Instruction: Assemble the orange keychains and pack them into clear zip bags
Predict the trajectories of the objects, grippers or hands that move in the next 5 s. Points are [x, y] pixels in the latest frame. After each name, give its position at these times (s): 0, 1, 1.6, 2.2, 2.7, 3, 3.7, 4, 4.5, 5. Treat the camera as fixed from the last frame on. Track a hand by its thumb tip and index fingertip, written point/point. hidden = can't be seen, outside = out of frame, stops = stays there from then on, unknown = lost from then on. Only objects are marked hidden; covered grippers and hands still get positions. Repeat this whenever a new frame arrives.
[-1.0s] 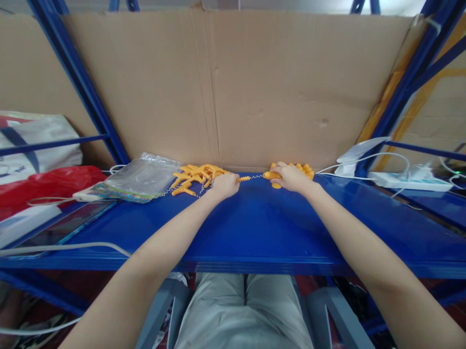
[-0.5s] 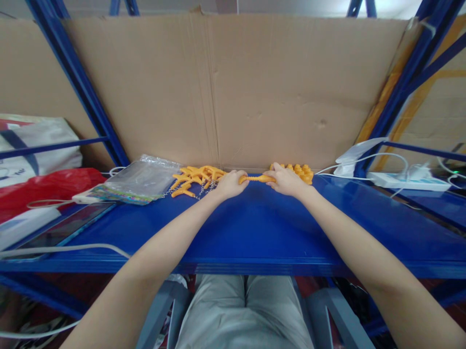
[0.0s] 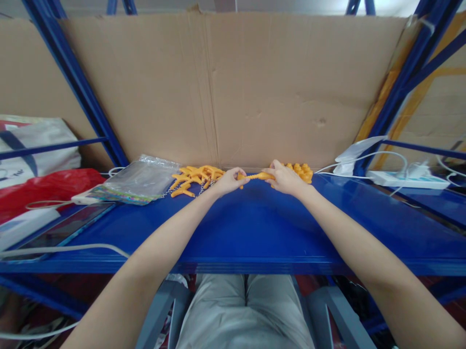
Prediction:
orange T-shaped corkscrew handle: [244, 177] [239, 176] [237, 176] [235, 175] [237, 175] [236, 174] [238, 173] [250, 167] [256, 172] [259, 172]
orange plastic sleeve: [266, 176] [263, 176] [261, 176] [259, 175] [262, 176] [260, 174] [261, 172] [266, 164] [266, 172] [267, 179]
left hand: [250, 180]/[246, 177] [247, 178]/[241, 175] [246, 179]/[240, 175] [244, 178]/[238, 175] [245, 178]/[239, 174] [245, 177]/[239, 174] [246, 177]/[241, 169] [233, 180]/[236, 174] [227, 186]/[232, 183] [231, 183]/[237, 181]
right hand: [266, 179]/[260, 171] [265, 168]/[265, 171] [262, 176]/[264, 180] [258, 175]/[265, 179] [263, 164]/[263, 182] [261, 171]/[264, 179] [264, 164]/[264, 175] [265, 157]/[269, 163] [259, 177]/[262, 172] [267, 175]/[270, 170]

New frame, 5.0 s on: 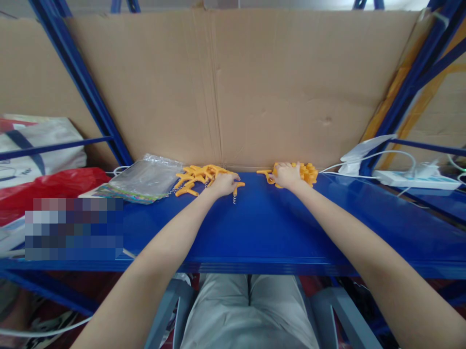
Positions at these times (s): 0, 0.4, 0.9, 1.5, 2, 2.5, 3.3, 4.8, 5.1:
orange T-shaped corkscrew handle: [236, 186] [237, 185] [242, 183] [244, 182] [242, 178] [244, 179] [244, 177] stops
orange plastic sleeve: hidden [279, 184] [276, 182] [272, 181] [271, 177] [269, 177] stops
left hand: [234, 182]/[240, 180] [232, 186]/[245, 183] [236, 183]/[239, 183] [239, 183]/[240, 184] [238, 181]/[239, 180] [240, 182]/[241, 180] [247, 178]/[242, 176] stops
right hand: [271, 174]/[274, 170] [279, 181]/[279, 176] [272, 185]/[272, 179] [271, 182]/[266, 178] [271, 180]/[265, 175] [270, 181]/[263, 174] [267, 183]/[261, 172] [267, 171]/[267, 174] [269, 163]/[269, 181]

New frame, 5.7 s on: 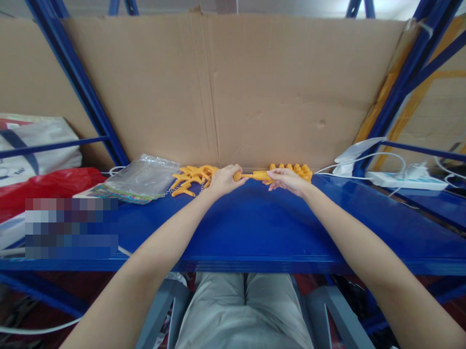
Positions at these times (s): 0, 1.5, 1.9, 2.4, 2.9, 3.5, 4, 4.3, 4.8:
orange T-shaped corkscrew handle: [238, 175] [258, 171] [264, 169] stops
orange plastic sleeve: [262, 175] hidden hidden hidden hidden [278, 180] hidden hidden hidden
orange T-shaped corkscrew handle: hidden [228, 175] [228, 174] [230, 176] [236, 175] [236, 186] [237, 184] stops
orange plastic sleeve: hidden hidden hidden hidden hidden [284, 185] [273, 186] [269, 180] [265, 182]
left hand: [246, 178]/[240, 174] [221, 183]/[227, 182] [221, 185]/[228, 181] [224, 184]/[231, 182] [234, 175]/[235, 174] [239, 178]/[236, 176] [239, 185]/[233, 190] [234, 186]/[237, 186] [234, 188]/[235, 189]
right hand: [264, 172]/[263, 177] [255, 182]/[258, 177] [259, 181]/[262, 176] [262, 181]/[265, 176] [263, 180]/[266, 174] [282, 178]/[282, 177] [268, 190]/[270, 188] [269, 184]/[264, 177] [264, 186]/[258, 177]

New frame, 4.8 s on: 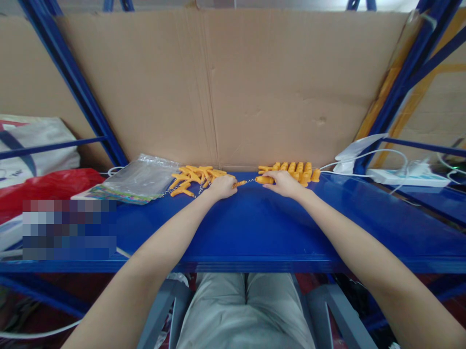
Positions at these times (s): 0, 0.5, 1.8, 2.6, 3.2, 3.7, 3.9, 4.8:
left hand: [234, 187]/[234, 188] [239, 183]/[241, 183] [245, 176]/[245, 175] [248, 176]/[248, 176] [248, 176]/[248, 176] [248, 176]/[248, 176] stops
right hand: [264, 184]/[258, 176] [264, 183]/[259, 175] [264, 177]/[266, 169] [268, 170]/[268, 176] [266, 174]/[269, 176] [264, 174]/[265, 179] [260, 182]/[259, 172] [260, 181]/[259, 176]

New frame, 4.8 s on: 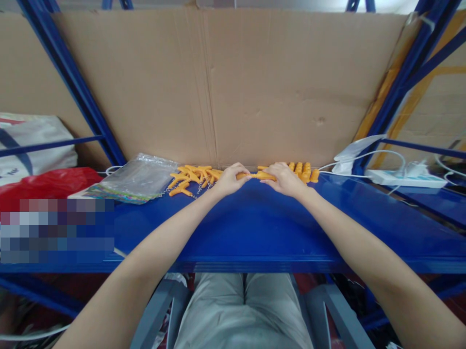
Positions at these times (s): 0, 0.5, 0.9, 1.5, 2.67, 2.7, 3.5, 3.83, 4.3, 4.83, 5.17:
orange T-shaped corkscrew handle: [242, 175] [241, 174] [245, 175] [243, 176] [246, 175] [246, 175] [247, 166] [256, 167] [261, 167] stops
left hand: [251, 176]/[249, 177] [249, 175]/[248, 176] [251, 174]/[251, 174] [252, 175]/[250, 176] [253, 174]/[253, 175] [253, 174]/[253, 175] [239, 170]/[240, 160] [225, 184]/[228, 179] [226, 182]/[227, 181] [229, 184]/[231, 180] [229, 184]/[231, 178]
right hand: [259, 181]/[258, 176] [260, 178]/[259, 172] [261, 179]/[259, 173] [262, 178]/[259, 174] [262, 179]/[260, 175] [262, 179]/[260, 175] [265, 174]/[263, 166] [259, 172]/[264, 172] [255, 175]/[262, 174] [255, 171]/[264, 171] [256, 168]/[264, 167]

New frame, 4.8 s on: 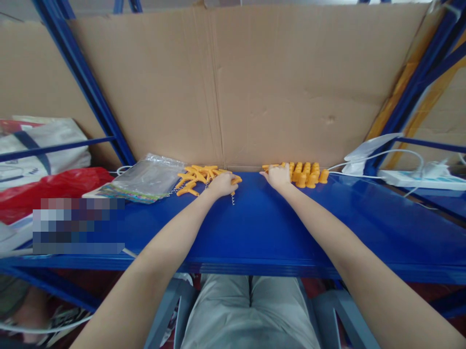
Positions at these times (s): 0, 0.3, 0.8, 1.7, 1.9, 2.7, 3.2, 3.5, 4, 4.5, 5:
orange T-shaped corkscrew handle: [234, 183] [233, 185] [238, 194] [246, 183] [247, 182] [246, 179] [245, 178] stops
orange plastic sleeve: [301, 180] [301, 180] [301, 181] [278, 179] [277, 179] [270, 178] [268, 177] stops
left hand: [235, 185]/[236, 180] [235, 184]/[237, 178] [236, 195]/[241, 188] [242, 187]/[243, 184] [243, 186]/[243, 183] [249, 182]/[247, 179] [251, 179]/[245, 177] stops
right hand: [261, 172]/[270, 171] [262, 168]/[271, 167] [299, 172]/[300, 171] [280, 182]/[275, 178] unknown

